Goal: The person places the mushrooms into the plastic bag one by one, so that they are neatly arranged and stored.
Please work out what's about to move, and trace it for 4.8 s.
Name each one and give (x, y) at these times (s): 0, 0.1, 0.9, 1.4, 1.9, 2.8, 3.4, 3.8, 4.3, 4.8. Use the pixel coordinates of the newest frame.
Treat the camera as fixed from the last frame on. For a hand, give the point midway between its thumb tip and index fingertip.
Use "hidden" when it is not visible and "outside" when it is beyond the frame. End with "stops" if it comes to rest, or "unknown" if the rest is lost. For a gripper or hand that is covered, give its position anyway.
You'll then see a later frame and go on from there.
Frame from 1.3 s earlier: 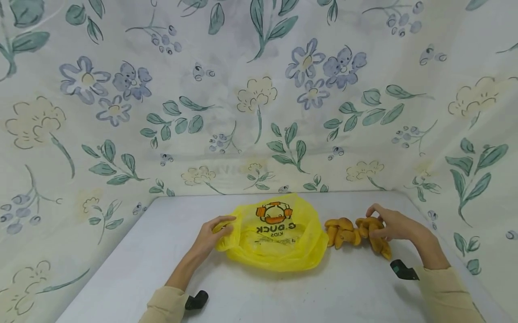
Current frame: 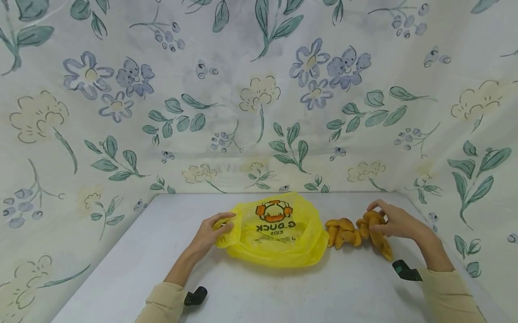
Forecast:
large orange-brown mushroom: (375, 228) (374, 227) (371, 219) (363, 214) (349, 211) (326, 212) (310, 213) (303, 213) (290, 214) (278, 216)
right hand: (354, 220) (353, 219) (349, 210) (341, 204) (328, 201) (306, 202) (291, 204) (284, 203) (271, 203) (260, 207)

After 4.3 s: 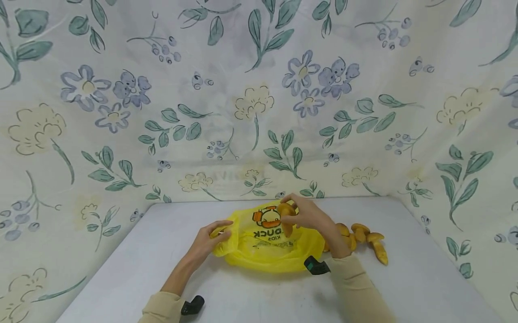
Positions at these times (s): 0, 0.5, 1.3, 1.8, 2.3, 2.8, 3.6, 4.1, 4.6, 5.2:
large orange-brown mushroom: (287, 220) (275, 223) (261, 228) (254, 237) (250, 238) stops
right hand: (267, 210) (257, 214) (244, 220) (237, 228) (234, 229) (233, 230) (234, 232) (234, 229) (239, 224) (245, 223)

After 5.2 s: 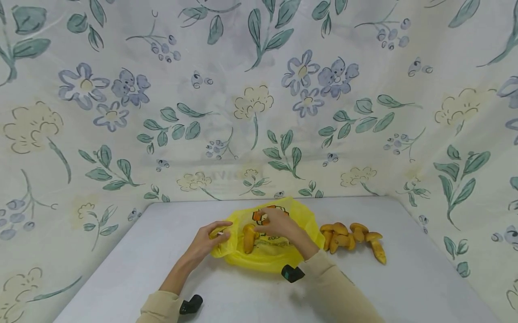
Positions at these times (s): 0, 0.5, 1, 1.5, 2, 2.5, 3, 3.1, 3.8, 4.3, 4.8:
right hand: (244, 222) (255, 223) (268, 220) (282, 219) (294, 218) (306, 214) (313, 212) (315, 213) (333, 218) (345, 227) (354, 236)

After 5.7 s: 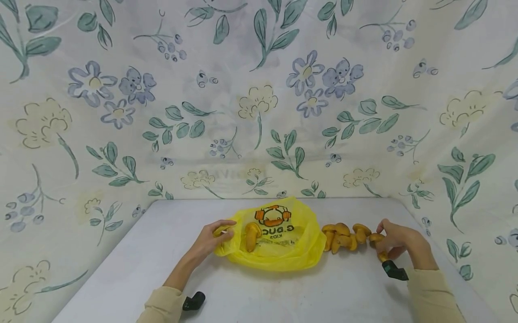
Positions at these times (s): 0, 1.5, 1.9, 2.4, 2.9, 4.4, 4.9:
slender orange-brown mushroom: (380, 247) (382, 239) (382, 236) (380, 230) (377, 225) (360, 220) (350, 221)
right hand: (362, 240) (363, 231) (363, 228) (362, 223) (359, 219) (342, 214) (333, 216)

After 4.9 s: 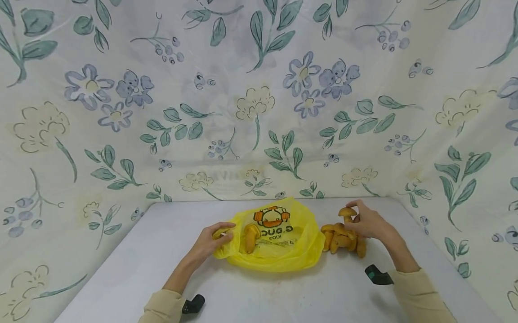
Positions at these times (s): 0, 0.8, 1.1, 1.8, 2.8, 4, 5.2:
slender orange-brown mushroom: (349, 221) (343, 222) (341, 223) (334, 223) (311, 216) (287, 218) (270, 231)
right hand: (332, 216) (326, 217) (324, 218) (317, 218) (295, 211) (271, 212) (255, 223)

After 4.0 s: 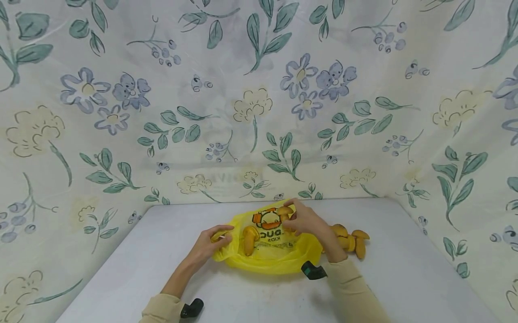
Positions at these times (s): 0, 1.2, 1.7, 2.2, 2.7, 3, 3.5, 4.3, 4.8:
slender orange-brown mushroom: (286, 220) (269, 234) (265, 236) (264, 238) stops
right hand: (269, 214) (253, 225) (250, 228) (249, 231) (249, 231) (251, 231) (258, 223) (266, 221) (277, 219)

